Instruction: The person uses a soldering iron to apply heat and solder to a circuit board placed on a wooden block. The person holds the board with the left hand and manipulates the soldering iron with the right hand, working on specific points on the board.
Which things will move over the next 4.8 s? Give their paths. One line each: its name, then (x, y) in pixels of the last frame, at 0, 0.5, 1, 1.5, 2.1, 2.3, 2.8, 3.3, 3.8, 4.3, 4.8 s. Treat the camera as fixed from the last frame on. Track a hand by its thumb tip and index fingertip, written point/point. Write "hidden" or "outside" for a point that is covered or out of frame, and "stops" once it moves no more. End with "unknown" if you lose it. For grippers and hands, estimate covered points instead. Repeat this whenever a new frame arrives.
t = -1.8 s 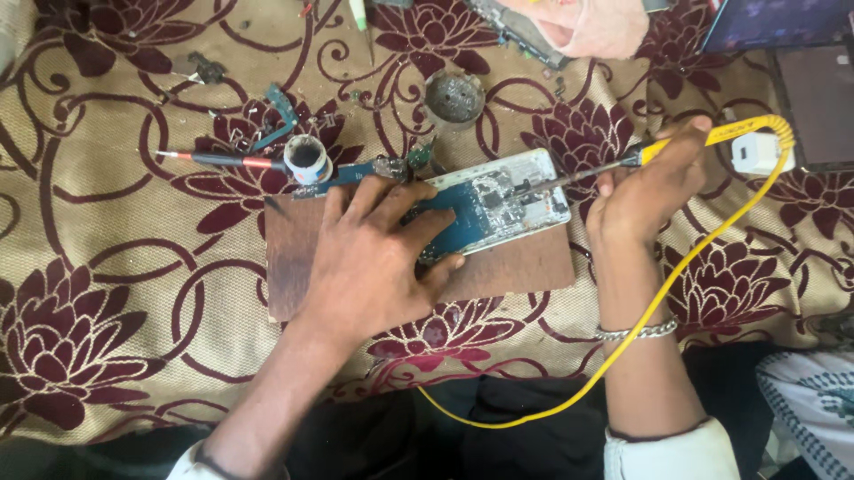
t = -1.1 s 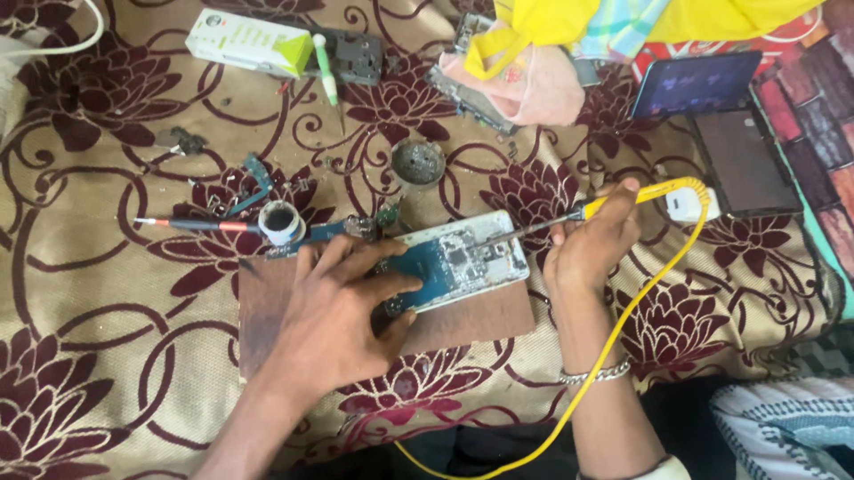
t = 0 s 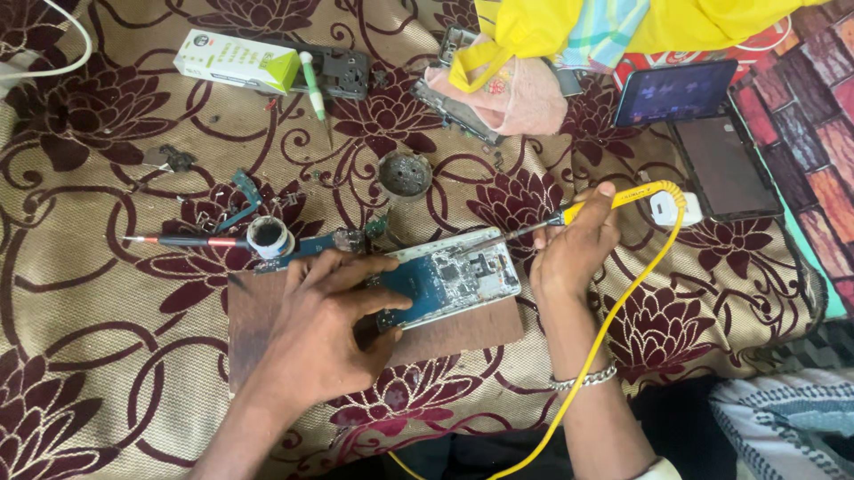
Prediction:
right hand: (613, 187)/(582, 202) (624, 191)/(589, 201) (620, 186)/(584, 201) (615, 182)/(579, 201) (620, 182)/(581, 198) (631, 185)/(591, 199) (619, 183)/(587, 198) (618, 182)/(589, 197) (616, 181)/(586, 199) (610, 180)/(578, 201) (601, 178)/(573, 202)

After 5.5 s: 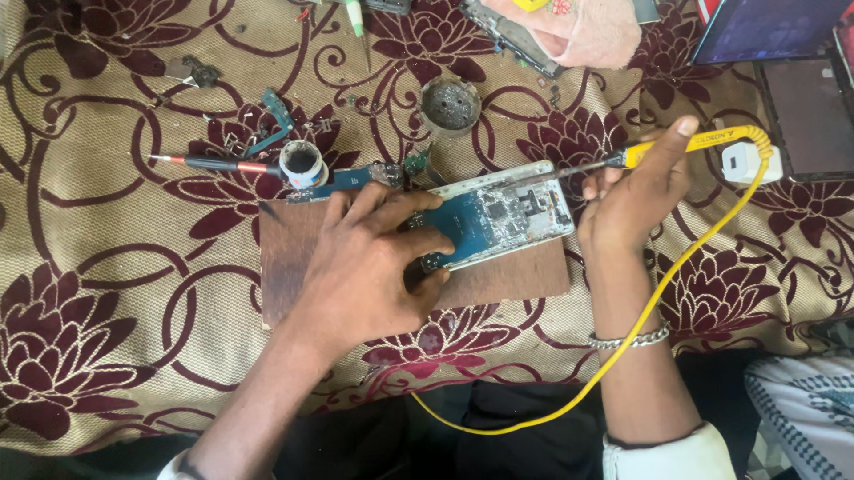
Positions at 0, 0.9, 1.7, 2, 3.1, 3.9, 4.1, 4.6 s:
yellow soldering iron: (634, 156) (636, 156) (638, 154) (642, 156) (637, 155) (643, 152) (650, 157) (655, 162)
right hand: (698, 126)/(644, 148) (704, 127)/(648, 143) (705, 125)/(648, 142) (712, 127)/(657, 145) (703, 125)/(647, 145) (712, 127)/(652, 139) (727, 130)/(665, 147) (736, 136)/(674, 149)

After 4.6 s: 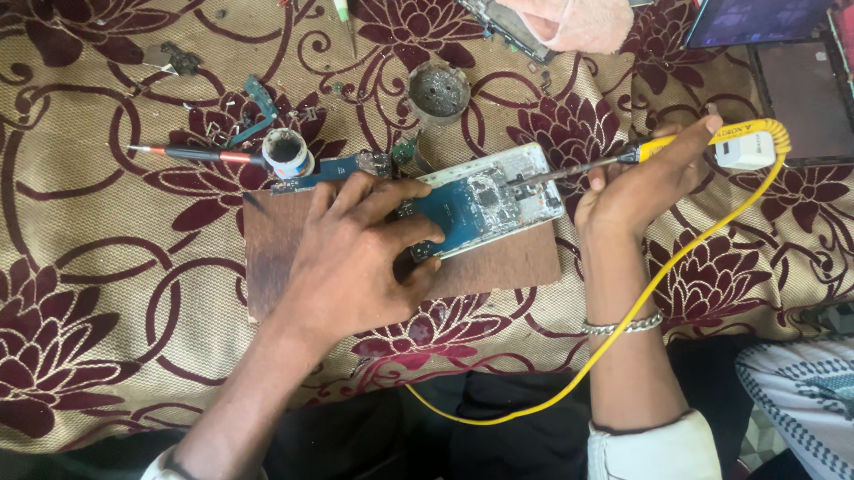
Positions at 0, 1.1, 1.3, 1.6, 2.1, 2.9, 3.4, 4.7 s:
yellow soldering iron: (647, 151) (642, 146) (640, 145) (643, 145) (642, 148) (635, 142) (641, 146) (625, 137)
right hand: (729, 123)/(666, 137) (718, 118)/(661, 137) (708, 113)/(657, 132) (711, 116)/(663, 133) (715, 117)/(664, 136) (700, 111)/(651, 131) (716, 120)/(660, 137) (692, 107)/(636, 127)

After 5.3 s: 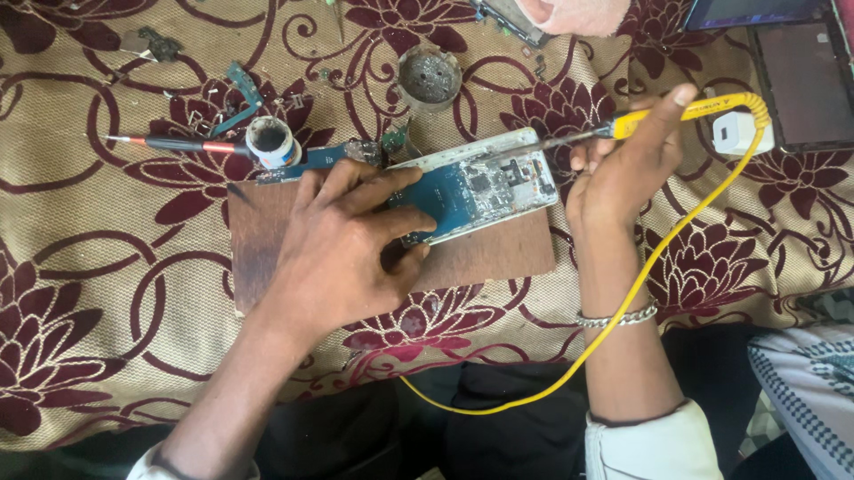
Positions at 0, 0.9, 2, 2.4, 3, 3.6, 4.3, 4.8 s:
yellow soldering iron: (622, 127) (634, 131) (621, 127) (637, 135) stops
right hand: (695, 95)/(634, 116) (709, 97)/(650, 127) (691, 98)/(631, 118) (721, 105)/(656, 126) (716, 101)/(652, 125) (706, 99)/(650, 123) (718, 102)/(658, 123) (714, 98)/(656, 128)

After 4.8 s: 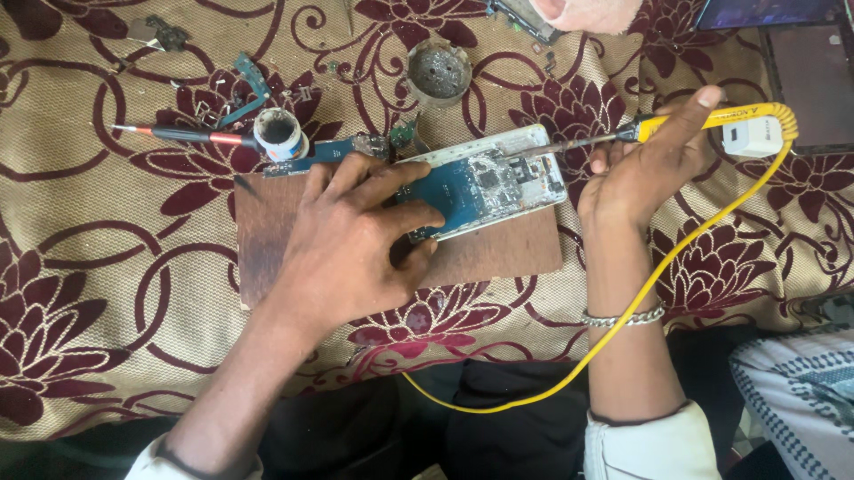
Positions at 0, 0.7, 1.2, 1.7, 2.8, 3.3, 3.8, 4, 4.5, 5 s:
yellow soldering iron: (647, 129) (639, 127) (630, 123) (650, 137) (661, 141) (657, 137) (656, 132) (660, 136) (651, 134) (647, 130)
right hand: (726, 95)/(666, 125) (712, 92)/(656, 119) (700, 92)/(642, 116) (733, 101)/(670, 125) (748, 111)/(721, 100) (741, 104)/(682, 130) (734, 101)/(674, 122) (741, 104)/(685, 119) (732, 97)/(673, 127) (730, 93)/(664, 124)

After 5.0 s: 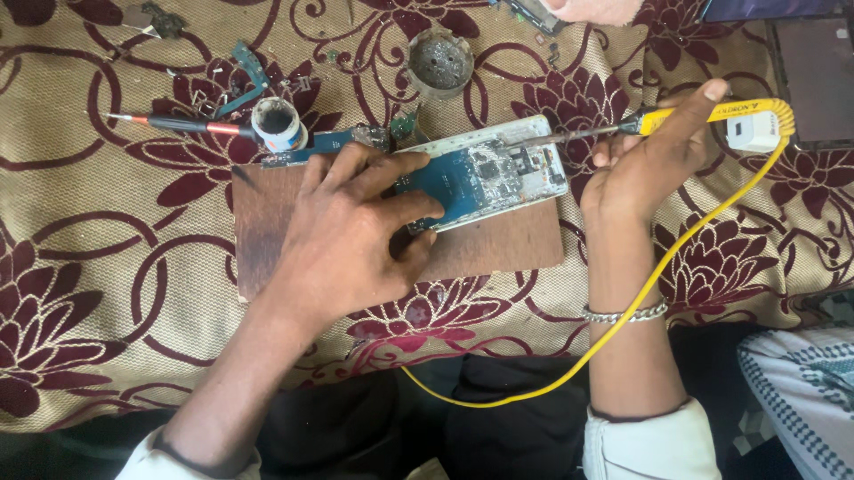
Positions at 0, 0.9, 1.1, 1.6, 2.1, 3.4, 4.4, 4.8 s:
right hand: (734, 85)/(666, 117) (723, 88)/(663, 117) (719, 87)/(660, 119) (717, 88)/(658, 114) (715, 83)/(655, 113) (727, 89)/(662, 113) (743, 91)/(664, 113) (746, 87)/(660, 113)

